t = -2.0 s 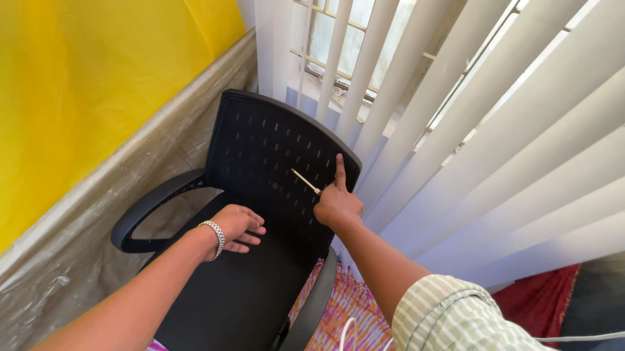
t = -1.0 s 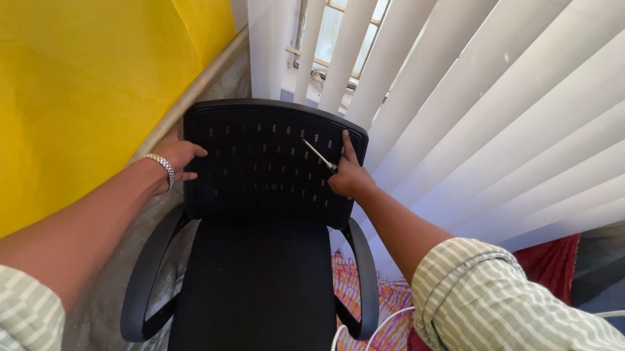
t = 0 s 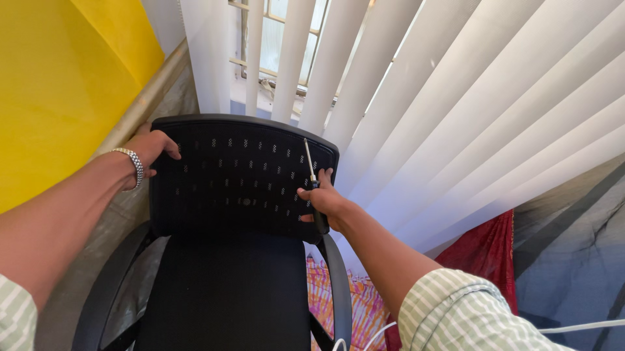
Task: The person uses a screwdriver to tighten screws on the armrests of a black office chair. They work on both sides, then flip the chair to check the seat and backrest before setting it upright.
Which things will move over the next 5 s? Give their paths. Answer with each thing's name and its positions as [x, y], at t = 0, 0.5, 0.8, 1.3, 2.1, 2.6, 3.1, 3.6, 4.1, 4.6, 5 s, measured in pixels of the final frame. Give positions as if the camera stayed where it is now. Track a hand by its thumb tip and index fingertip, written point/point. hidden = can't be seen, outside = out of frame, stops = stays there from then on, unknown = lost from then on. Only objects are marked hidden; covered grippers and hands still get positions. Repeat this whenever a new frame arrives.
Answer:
black office chair: [237, 237] [240, 238] [252, 239] stops
black-handled screwdriver: [313, 183] [320, 178] [321, 211] [308, 283] outside outside outside outside outside outside outside
left hand: [175, 154]/[152, 123] [171, 166]/[149, 134] [214, 208]/[179, 178] [293, 259]/[302, 256] outside outside outside outside outside outside outside
right hand: [299, 191]/[325, 170] [303, 185]/[322, 172] [304, 217]/[313, 209] [290, 294]/[288, 294] outside outside outside outside outside outside outside

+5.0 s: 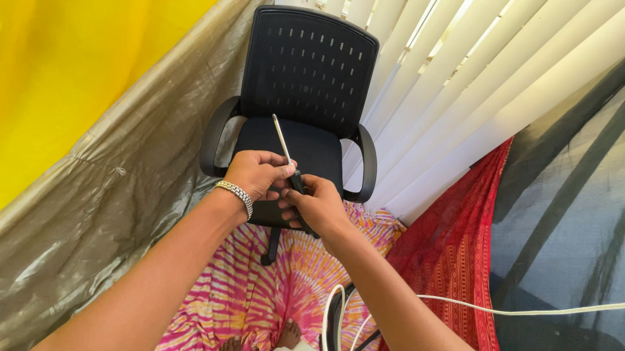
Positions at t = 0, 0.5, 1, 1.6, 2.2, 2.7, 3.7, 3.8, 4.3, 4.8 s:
black office chair: [293, 125] [293, 125] [293, 125] [293, 125] [293, 125] [276, 113] [268, 122] [271, 120] [287, 117] [316, 122]
black-handled screwdriver: [293, 173] [307, 154] [307, 130] [300, 102] [313, 94] [338, 68] [344, 80] [347, 82] [374, 90] [388, 120]
left hand: [292, 167]/[296, 167] [307, 151]/[307, 151] [308, 126]/[308, 129] [303, 98]/[296, 103] [306, 85]/[307, 90] [320, 63]/[314, 60] [341, 82]/[337, 71] [345, 84]/[341, 73] [361, 107]/[366, 93] [377, 136]/[385, 129]
right hand: [286, 190]/[283, 192] [301, 170]/[299, 174] [303, 146]/[299, 149] [289, 112]/[287, 118] [307, 102]/[312, 106] [336, 74]/[336, 60] [344, 89]/[343, 77] [348, 91]/[348, 78] [371, 94]/[378, 85] [387, 131]/[398, 114]

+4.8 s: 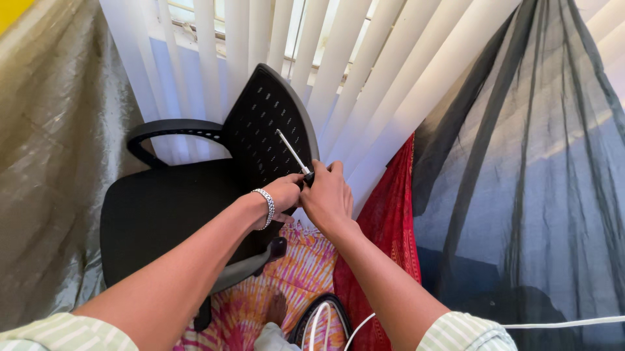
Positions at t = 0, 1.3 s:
black office chair: [232, 180] [184, 248]
black-handled screwdriver: [307, 173] [184, 249]
left hand: [300, 193]/[309, 177] [70, 254]/[50, 236]
right hand: [309, 187]/[316, 161] [166, 263]/[176, 232]

